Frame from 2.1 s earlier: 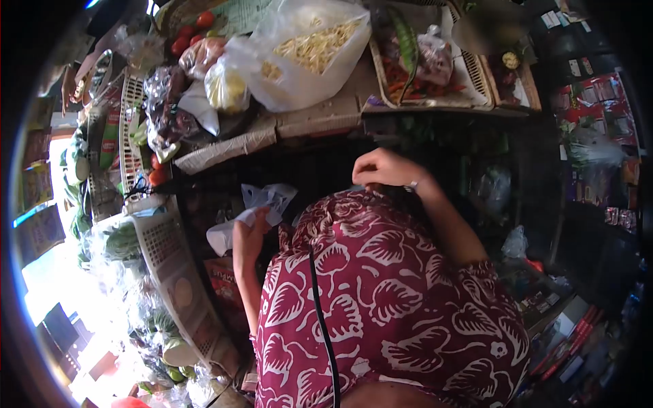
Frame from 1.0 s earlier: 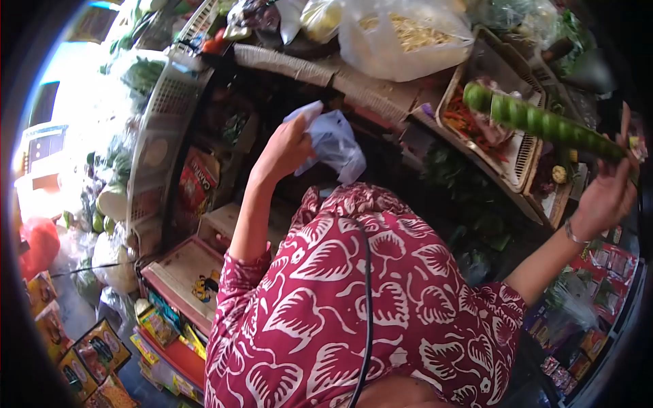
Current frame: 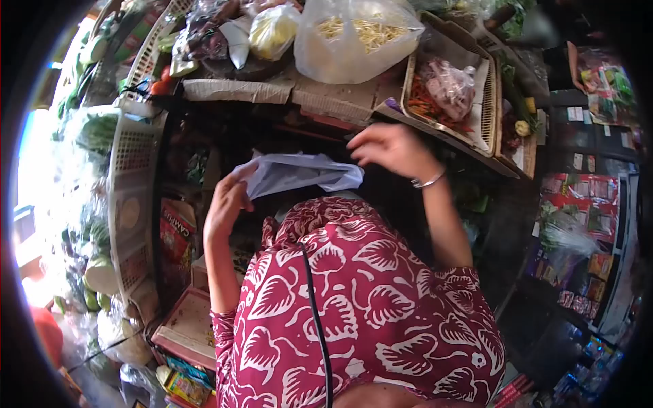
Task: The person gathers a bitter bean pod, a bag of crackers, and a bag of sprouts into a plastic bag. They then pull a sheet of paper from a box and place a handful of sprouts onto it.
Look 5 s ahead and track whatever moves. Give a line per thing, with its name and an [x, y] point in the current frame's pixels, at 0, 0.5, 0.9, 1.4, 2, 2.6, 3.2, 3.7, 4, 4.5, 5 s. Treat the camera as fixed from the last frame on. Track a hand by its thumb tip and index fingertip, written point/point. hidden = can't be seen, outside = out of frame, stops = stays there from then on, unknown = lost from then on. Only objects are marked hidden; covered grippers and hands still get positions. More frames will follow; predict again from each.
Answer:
green bitter bean pod: [296, 180] [302, 167] [314, 158] [277, 188] hidden hidden hidden hidden [199, 122] hidden hidden
thin white plastic carrier bag: [296, 173] [285, 166] [300, 150] [256, 179] [243, 153] [244, 156] [202, 150] [155, 205] [110, 178] outside outside
small clear bag of pinkish food: [449, 88] [451, 89] [433, 101] [230, 202] [226, 171] [230, 177] [176, 177] hidden hidden hidden hidden
clear bag of tan crackers: outside outside outside outside outside outside outside [163, 130] [115, 123] hidden outside
left hand: [246, 179]/[255, 160] [281, 168]/[281, 148] [273, 159]/[279, 132] [207, 212]/[209, 163] [205, 198]/[190, 173] [205, 187]/[196, 169] [151, 203]/[142, 163] [84, 236]/[75, 182] unknown
right hand: [364, 150]/[356, 145] [469, 82]/[472, 80] [474, 79]/[475, 76] [282, 169]/[272, 159] outside outside outside [187, 168]/[177, 111] [250, 73]/[192, 63] unknown

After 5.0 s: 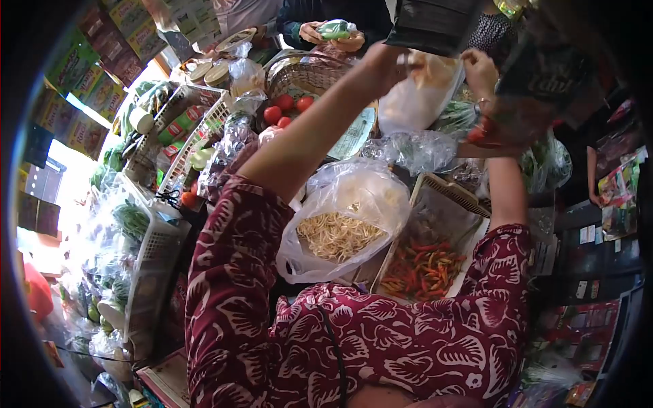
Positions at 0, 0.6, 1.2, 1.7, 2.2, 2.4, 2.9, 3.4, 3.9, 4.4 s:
thin white plastic carrier bag: [418, 94] [406, 104] hidden hidden [402, 67] stops
clear bag of tan crackers: [426, 80] [398, 103] hidden hidden [390, 70] stops
large open bag of bean sprouts: [342, 224] [342, 224] [345, 220] [351, 189] stops
left hand: [408, 42]/[418, 37] [385, 78]/[391, 70] [302, 255]/[316, 231] [268, 294]/[272, 290] [292, 302]/[293, 296] [291, 302]/[292, 296] [285, 303]/[286, 297] [284, 302]/[285, 295] [290, 301]/[291, 294] [304, 295]/[306, 287]
right hand: [467, 55]/[467, 54] [409, 60]/[415, 46] [367, 225]/[361, 193] [368, 252]/[366, 252] [354, 246]/[355, 247] [357, 251]/[363, 246] [358, 247]/[366, 243] [368, 245]/[369, 245] [368, 249]/[369, 247] [362, 246]/[363, 246]

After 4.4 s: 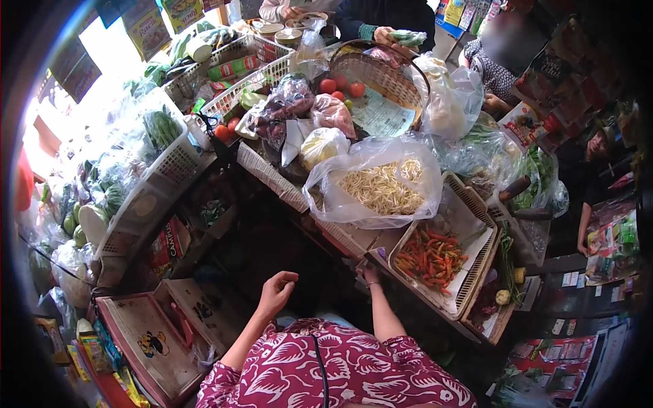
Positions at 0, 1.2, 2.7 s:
white sheet of paper: hidden [371, 285] [334, 306]
left hand: [293, 281]/[297, 274] [375, 264]/[376, 262] [294, 313]/[299, 311]
right hand: [360, 262]/[360, 263] [370, 284]/[372, 285] [379, 262]/[384, 257]

